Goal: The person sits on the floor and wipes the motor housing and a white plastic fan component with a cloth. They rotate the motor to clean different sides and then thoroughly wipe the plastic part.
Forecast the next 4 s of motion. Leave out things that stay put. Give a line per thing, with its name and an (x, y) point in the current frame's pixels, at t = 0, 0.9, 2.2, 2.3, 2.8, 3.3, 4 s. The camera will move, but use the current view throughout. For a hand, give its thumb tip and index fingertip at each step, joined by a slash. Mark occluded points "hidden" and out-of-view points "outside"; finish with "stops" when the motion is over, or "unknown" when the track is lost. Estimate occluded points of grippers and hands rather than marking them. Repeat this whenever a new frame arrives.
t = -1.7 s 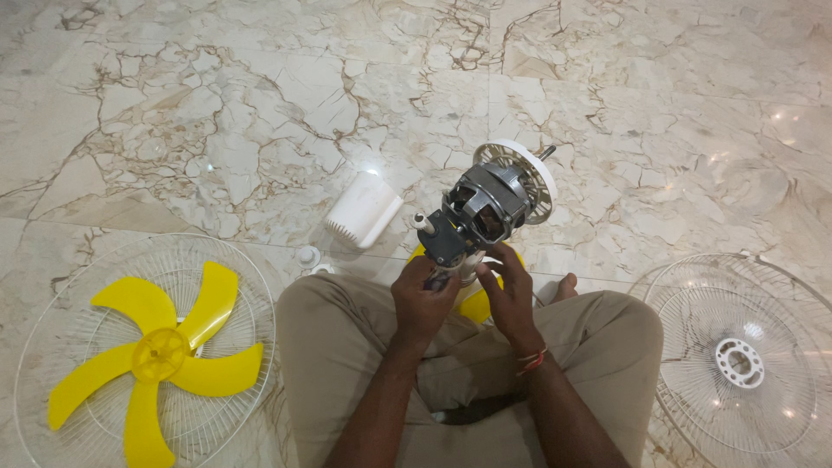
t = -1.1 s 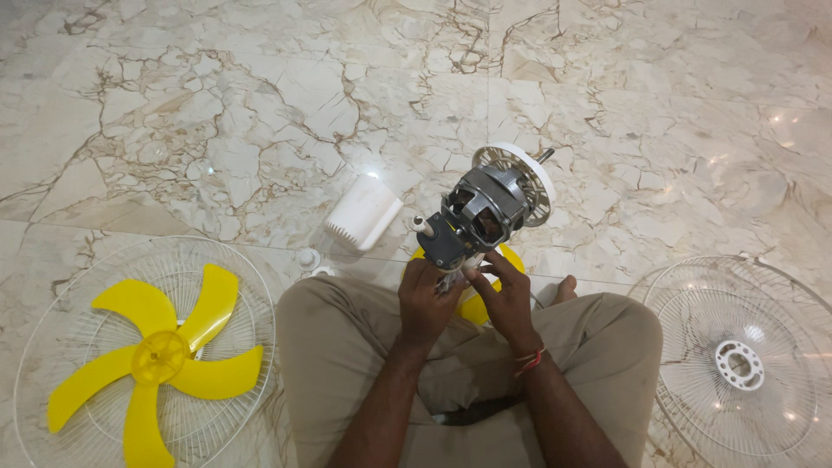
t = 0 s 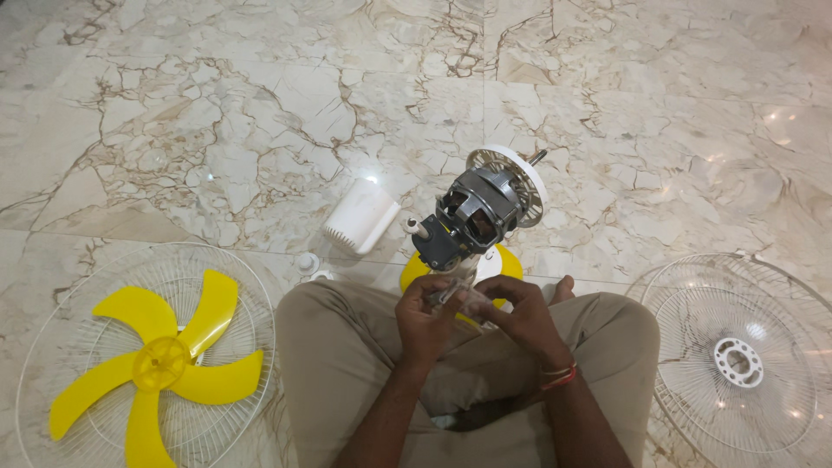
table fan body with exposed motor and yellow base: (476, 222) (480, 224) (460, 184) (460, 184) (458, 189) (459, 188) (462, 196)
small grey-purple checked cloth: (460, 298) (545, 258) (459, 239) (457, 237) (475, 254) (469, 249) (467, 263)
left hand: (461, 292)/(448, 283) (488, 275)/(452, 247) (440, 245)/(432, 249) (438, 242)/(431, 250) (452, 269)/(424, 226) (465, 261)/(439, 228) (459, 268)/(441, 234)
right hand: (475, 308)/(477, 290) (543, 259)/(554, 247) (460, 240)/(467, 235) (457, 242)/(465, 238) (473, 257)/(480, 243) (467, 256)/(468, 241) (468, 267)/(470, 259)

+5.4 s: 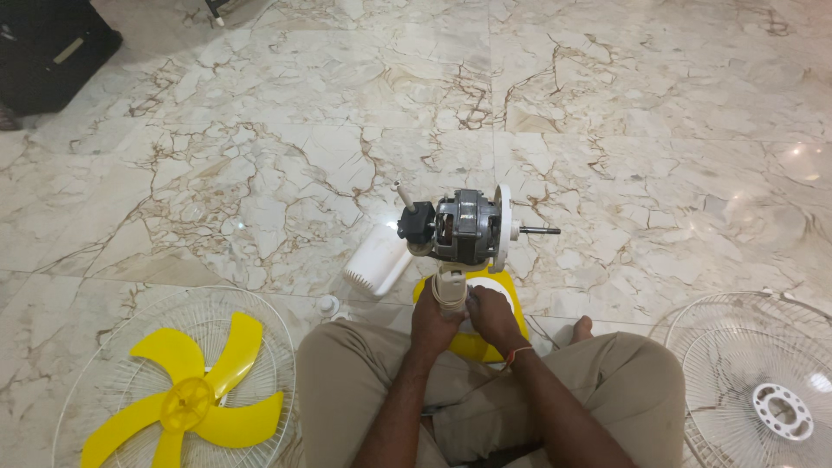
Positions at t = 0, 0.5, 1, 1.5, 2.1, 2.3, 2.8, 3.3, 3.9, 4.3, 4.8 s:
small grey-purple checked cloth: (471, 299) (471, 307) (471, 310) (472, 311) (496, 303) (473, 308) (501, 298) (492, 301) (495, 303) (481, 308) (493, 305)
right hand: (468, 299)/(470, 299) (466, 308)/(470, 306) (469, 311)/(475, 316) (468, 308)/(473, 309) (499, 297)/(506, 297) (472, 306)/(476, 302) (502, 303)/(507, 289) (496, 309)/(486, 293) (500, 307)/(497, 300) (493, 306)/(484, 297) (501, 303)/(498, 297)

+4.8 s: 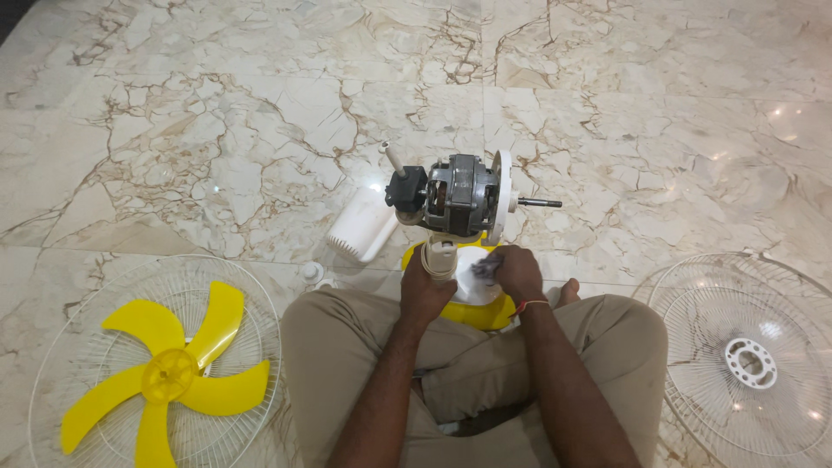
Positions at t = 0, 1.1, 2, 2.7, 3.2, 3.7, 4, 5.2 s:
small grey-purple checked cloth: (486, 268) (485, 267) (464, 275) (462, 276) (487, 295) (491, 278) (499, 243) (621, 215)
left hand: (452, 279)/(434, 245) (453, 279)/(435, 244) (452, 278)/(433, 244) (451, 280)/(431, 245) (453, 280)/(433, 244) (457, 277)/(432, 242) (457, 277)/(434, 243) (389, 258)/(340, 212)
right hand: (494, 266)/(491, 259) (493, 267)/(488, 256) (458, 276)/(464, 278) (455, 264)/(458, 260) (487, 285)/(496, 287) (493, 302)/(502, 285) (504, 237)/(506, 233) (624, 215)/(636, 209)

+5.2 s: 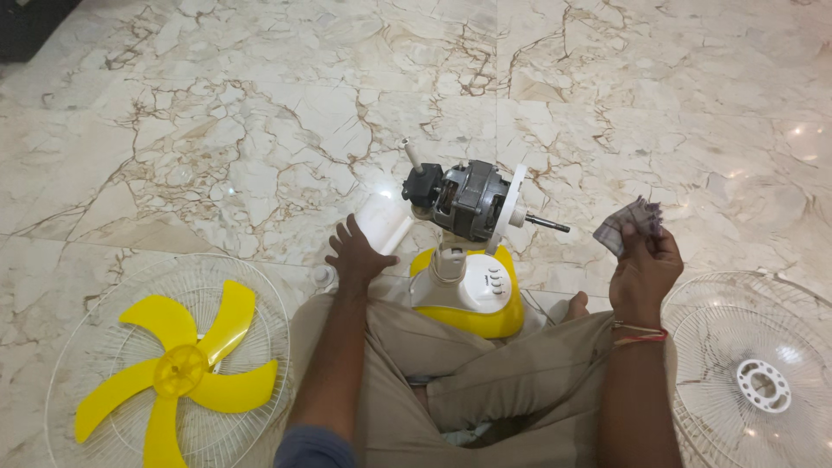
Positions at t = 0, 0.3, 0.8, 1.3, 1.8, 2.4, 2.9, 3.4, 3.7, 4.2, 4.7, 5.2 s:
small grey-purple checked cloth: (627, 226) (620, 234) (488, 333) (445, 401) (466, 366) (468, 321) (450, 333) (456, 313) (446, 353) (493, 318) (500, 301) (465, 303)
white plastic motor cover: (381, 224) (371, 225) (441, 372) (448, 346) (445, 350) (447, 350) (439, 344) (440, 348) (441, 341) (447, 345) stops
left hand: (395, 262)/(349, 216) (385, 266)/(333, 230) (409, 373)/(455, 336) (443, 303)/(442, 294) (439, 305)/(439, 299) (432, 298)/(437, 295) (425, 287)/(435, 294) (427, 291)/(436, 294) (428, 291)/(438, 294) (438, 295)/(442, 296) (426, 296)/(441, 296) (431, 296)/(447, 293)
right hand: (630, 226)/(643, 220) (620, 236)/(635, 228) (493, 340)/(491, 324) (472, 396)/(458, 381) (483, 365)/(472, 352) (482, 339)/(474, 316) (445, 353)/(453, 303) (448, 322)/(467, 277) (437, 384)/(451, 331) (482, 319)/(487, 301) (512, 291)/(501, 279) (478, 327)/(463, 298)

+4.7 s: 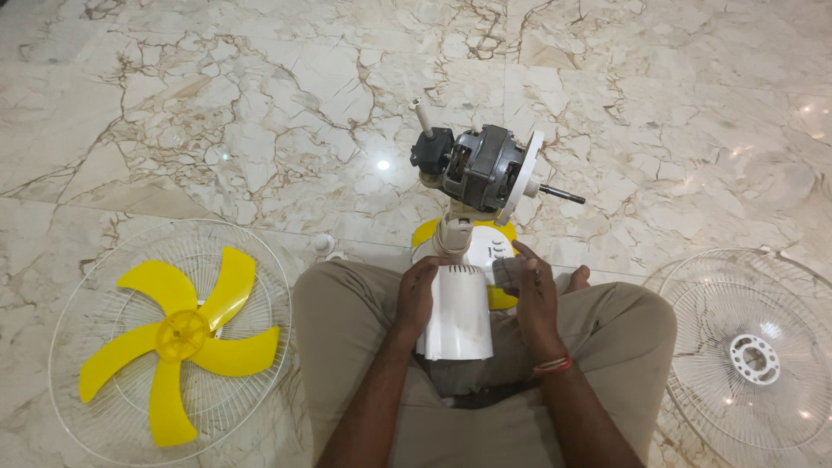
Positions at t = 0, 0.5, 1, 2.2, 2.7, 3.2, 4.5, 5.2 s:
small grey-purple checked cloth: (511, 273) (477, 273) (461, 339) (462, 270) (463, 323) (521, 280) (532, 287) (489, 338)
white plastic motor cover: (458, 313) (461, 311) (466, 305) (463, 314) (462, 307) (462, 313) (475, 326) (470, 336)
left hand: (436, 265)/(451, 266) (442, 266)/(457, 264) (453, 269)/(456, 267) (444, 265)/(456, 269) (446, 267)/(452, 271) (443, 263)/(455, 269) (458, 273)/(471, 276) (459, 279)/(465, 285)
right hand: (525, 263)/(513, 251) (489, 297)/(476, 269) (476, 378)/(458, 344) (482, 278)/(472, 261) (484, 327)/(469, 312) (532, 285)/(524, 270) (541, 294)/(537, 280) (514, 344)/(494, 323)

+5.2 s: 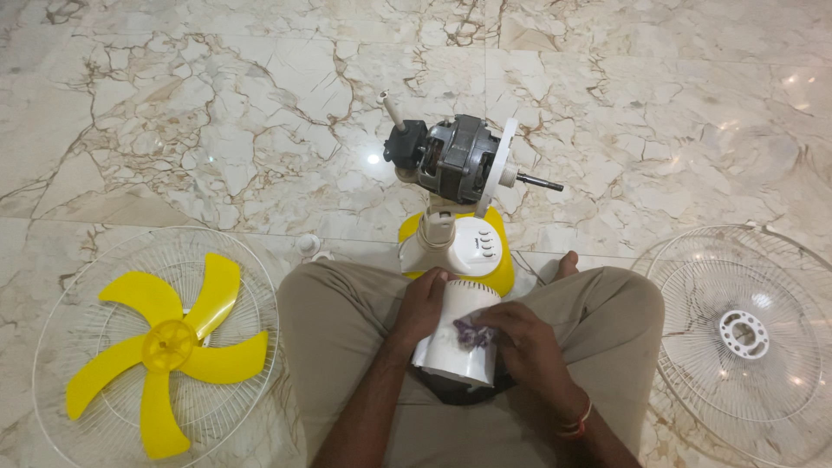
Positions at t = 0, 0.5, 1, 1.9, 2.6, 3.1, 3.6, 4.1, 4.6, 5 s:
small grey-purple checked cloth: (473, 334) (470, 413) (469, 291) (471, 347) (522, 323) (473, 294) (471, 376) (506, 273) (461, 305) (462, 355)
left hand: (442, 275)/(450, 281) (442, 275)/(450, 285) (439, 278)/(444, 278) (468, 394)/(452, 284) (458, 401)/(449, 289) (459, 398)/(446, 283) (457, 401)/(450, 290) (456, 380)/(435, 277) (462, 389)/(439, 281) (459, 393)/(433, 284)
right hand: (499, 338)/(477, 318) (495, 407)/(472, 392) (481, 305)/(474, 282) (491, 358)/(471, 337) (538, 326)/(559, 325) (486, 305)/(478, 288) (502, 384)/(478, 373) (518, 286)/(517, 269) (485, 323)/(473, 304) (494, 373)/(474, 356)

